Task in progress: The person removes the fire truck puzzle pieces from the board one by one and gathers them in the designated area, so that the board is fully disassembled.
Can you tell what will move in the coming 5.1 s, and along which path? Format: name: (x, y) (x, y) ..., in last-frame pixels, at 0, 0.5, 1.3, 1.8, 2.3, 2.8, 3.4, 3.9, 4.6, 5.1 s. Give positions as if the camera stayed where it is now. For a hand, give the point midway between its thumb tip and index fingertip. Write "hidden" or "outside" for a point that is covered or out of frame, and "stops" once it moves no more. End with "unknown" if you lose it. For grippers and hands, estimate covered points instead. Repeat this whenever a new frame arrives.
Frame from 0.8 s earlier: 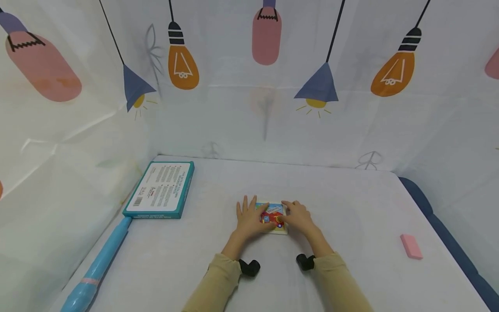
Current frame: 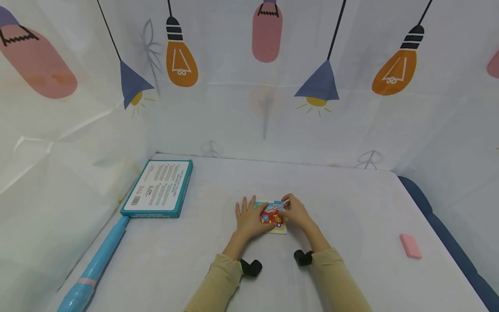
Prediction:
blue sky puzzle piece with red tab: (279, 205) (279, 205) (279, 205) (278, 205) (279, 205) (290, 198) (308, 201) (323, 203) (337, 207) (338, 210)
right hand: (282, 209) (283, 208) (284, 207) (282, 206) (284, 205) (294, 199) (313, 201) (329, 204) (344, 208) (346, 212)

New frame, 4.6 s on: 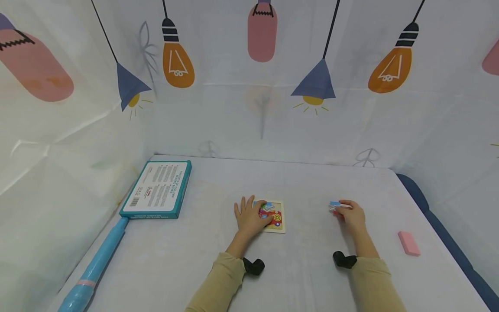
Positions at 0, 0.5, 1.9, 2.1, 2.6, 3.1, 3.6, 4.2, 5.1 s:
right hand: (342, 207) (343, 211) (300, 201) (294, 202) (279, 204) (273, 211) (271, 208) stops

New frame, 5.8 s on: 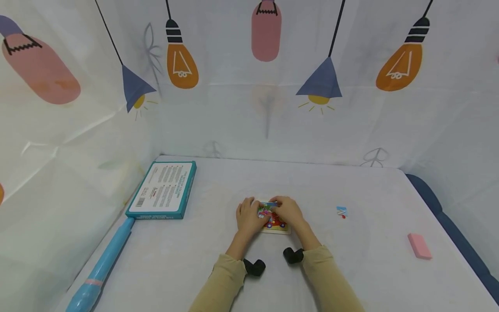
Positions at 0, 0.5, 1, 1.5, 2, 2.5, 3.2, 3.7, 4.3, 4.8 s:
blue puzzle piece with green tab: (272, 205) (271, 203) (272, 204) (288, 195) (298, 197) (311, 201) (327, 206) stops
right hand: (272, 207) (273, 206) (275, 205) (290, 197) (303, 201) (317, 201) (336, 208) (337, 210) (310, 201) (288, 203)

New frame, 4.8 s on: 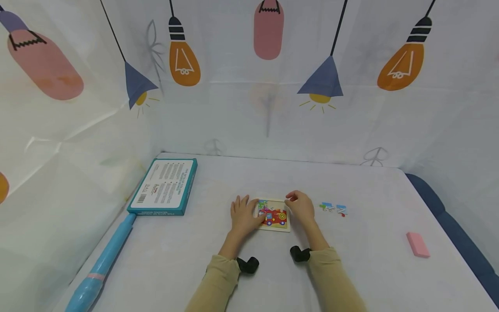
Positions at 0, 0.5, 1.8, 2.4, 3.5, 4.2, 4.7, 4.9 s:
green tree puzzle piece: (262, 205) (262, 205) (265, 202) (280, 197) (313, 203) stops
right hand: (289, 201) (269, 208) (266, 204) (280, 197) (319, 204) (321, 204) (302, 204) (293, 208)

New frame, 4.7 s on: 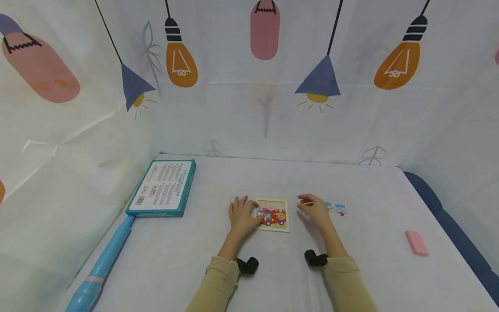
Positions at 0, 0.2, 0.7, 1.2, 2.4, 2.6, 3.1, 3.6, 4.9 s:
red puzzle piece with yellow hose reel: (281, 215) (281, 215) (281, 216) (281, 215) (289, 206) (299, 205) (315, 208) (334, 212) (341, 217)
left hand: (261, 215) (261, 214) (272, 217) (272, 219) stops
right hand: (301, 203) (292, 207) (284, 216) (284, 217) (294, 210) (304, 208) (318, 209) (341, 215) (352, 216)

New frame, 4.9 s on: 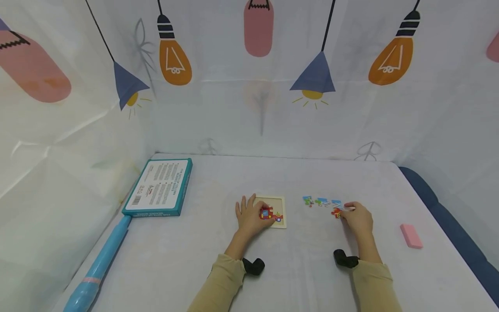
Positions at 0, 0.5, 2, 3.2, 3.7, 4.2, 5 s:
red puzzle piece with blue window: (267, 213) (267, 213) (267, 212) (303, 208) (321, 213) (325, 213) (329, 214)
right hand: (347, 211) (324, 201) (269, 212) (305, 205) (325, 211) (331, 213) (300, 204)

